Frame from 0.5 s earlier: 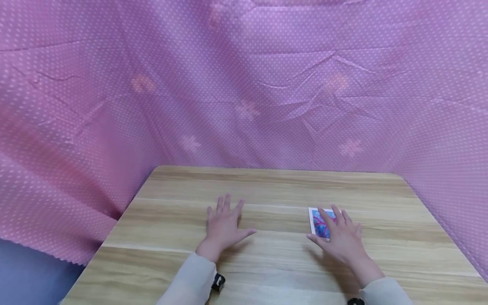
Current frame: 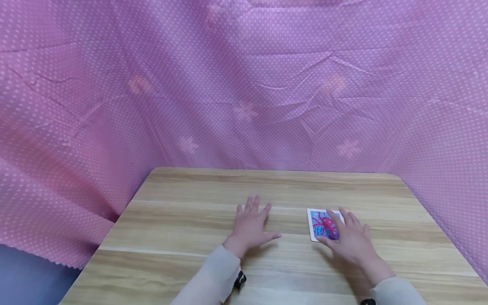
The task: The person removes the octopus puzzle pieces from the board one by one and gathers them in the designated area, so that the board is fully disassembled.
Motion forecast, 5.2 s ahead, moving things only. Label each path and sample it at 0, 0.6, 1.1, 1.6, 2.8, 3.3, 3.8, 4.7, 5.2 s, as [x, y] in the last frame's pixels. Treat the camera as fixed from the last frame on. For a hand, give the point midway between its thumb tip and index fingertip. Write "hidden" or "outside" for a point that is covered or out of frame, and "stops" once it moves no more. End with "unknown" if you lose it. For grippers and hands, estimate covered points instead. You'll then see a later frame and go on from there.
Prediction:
white puzzle board: [326, 225] [326, 225] [326, 225] [328, 226] [293, 229] [281, 233] [276, 238] [275, 242] [276, 243]
blue corner puzzle piece: [316, 216] [316, 216] [316, 216] [316, 215] [281, 219] [270, 223] [265, 227] [265, 231] [264, 231]
blue and pink edge puzzle piece: [325, 217] [325, 217] [325, 217] [326, 216] [291, 219] [280, 224] [275, 228] stops
blue corner puzzle piece with tentacle: hidden [335, 216] [335, 216] [336, 216] [301, 220] [290, 224] [286, 228] [285, 231] hidden
blue puzzle piece with pink stripe: [317, 225] [317, 225] [317, 225] [318, 224] [282, 228] [270, 232] [266, 237] [265, 241] [266, 242]
pink octopus face puzzle piece: [326, 225] [326, 225] [326, 225] [328, 225] [293, 228] [281, 233] [276, 237] [275, 241] [275, 242]
pink and blue tentacle puzzle piece: hidden [337, 226] [337, 226] [338, 226] [303, 229] [291, 233] [287, 238] [286, 242] hidden
right hand: [318, 222] [330, 227] [334, 228] [337, 232] [303, 235] [291, 240] [288, 245] [285, 243] [271, 234]

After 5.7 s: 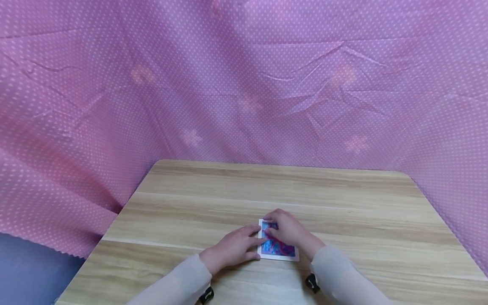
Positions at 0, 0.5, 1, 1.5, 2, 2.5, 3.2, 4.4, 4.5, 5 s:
blue corner puzzle piece: [265, 227] [265, 227] [267, 228] [267, 226] [267, 225] [273, 223] [303, 221] [306, 226] stops
right hand: [261, 225] [260, 226] [261, 228] [260, 226] [261, 224] [270, 219] [299, 217] [293, 218] [289, 218] [272, 223]

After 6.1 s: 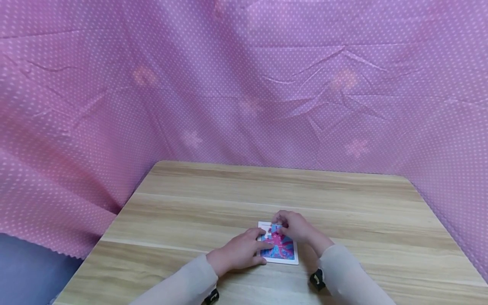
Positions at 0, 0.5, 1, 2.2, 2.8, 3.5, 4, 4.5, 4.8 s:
blue and pink edge puzzle piece: [276, 229] [278, 224] [300, 223] [321, 229] stops
right hand: [272, 227] [276, 221] [296, 220] [318, 227] [307, 221] [282, 229] [280, 235] [283, 228] [285, 227]

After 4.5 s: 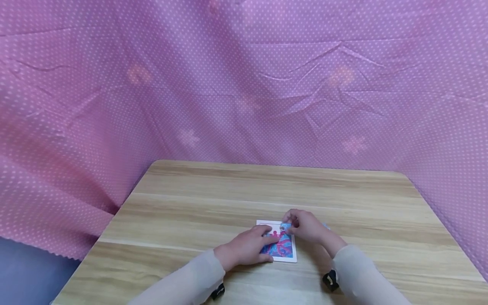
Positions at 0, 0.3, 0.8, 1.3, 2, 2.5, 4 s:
blue corner puzzle piece with tentacle: [286, 228] [287, 227] [306, 224] [328, 226] [339, 229] stops
left hand: [274, 248] [274, 248] [274, 249] [274, 249] [274, 248] [273, 250] [255, 258]
right hand: [281, 227] [283, 226] [302, 221] [324, 223] [334, 226] [334, 227] [263, 233]

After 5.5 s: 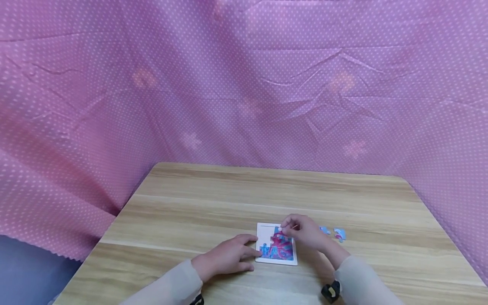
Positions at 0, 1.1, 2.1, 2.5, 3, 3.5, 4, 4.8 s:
blue puzzle piece with pink stripe: [280, 236] [307, 241] hidden hidden hidden hidden hidden [306, 245]
pink octopus face puzzle piece: [276, 244] [276, 244] [276, 244] [276, 244] [278, 243] [280, 243] [298, 240] [322, 247]
left hand: [256, 260] [259, 258] [255, 245] [259, 249] [266, 264] [266, 264] [261, 258] [262, 258]
right hand: [278, 229] [307, 237] [277, 223] [270, 228] [276, 239] [279, 237] [295, 233] [318, 240]

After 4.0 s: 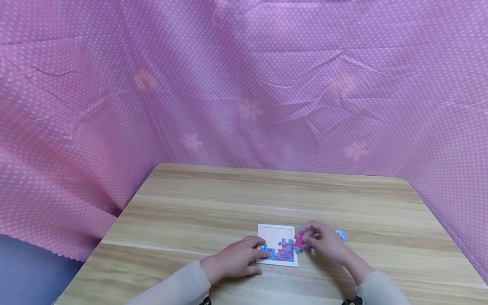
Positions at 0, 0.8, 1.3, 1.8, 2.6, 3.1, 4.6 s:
pink octopus face puzzle piece: [300, 242] [324, 249] [326, 251] stops
pink and blue tentacle puzzle piece: [287, 245] [287, 245] [287, 245] [287, 245] [287, 245] [287, 245] [327, 245]
right hand: [298, 236] [321, 243] [324, 244] [313, 239] [287, 239] [287, 241] [326, 241]

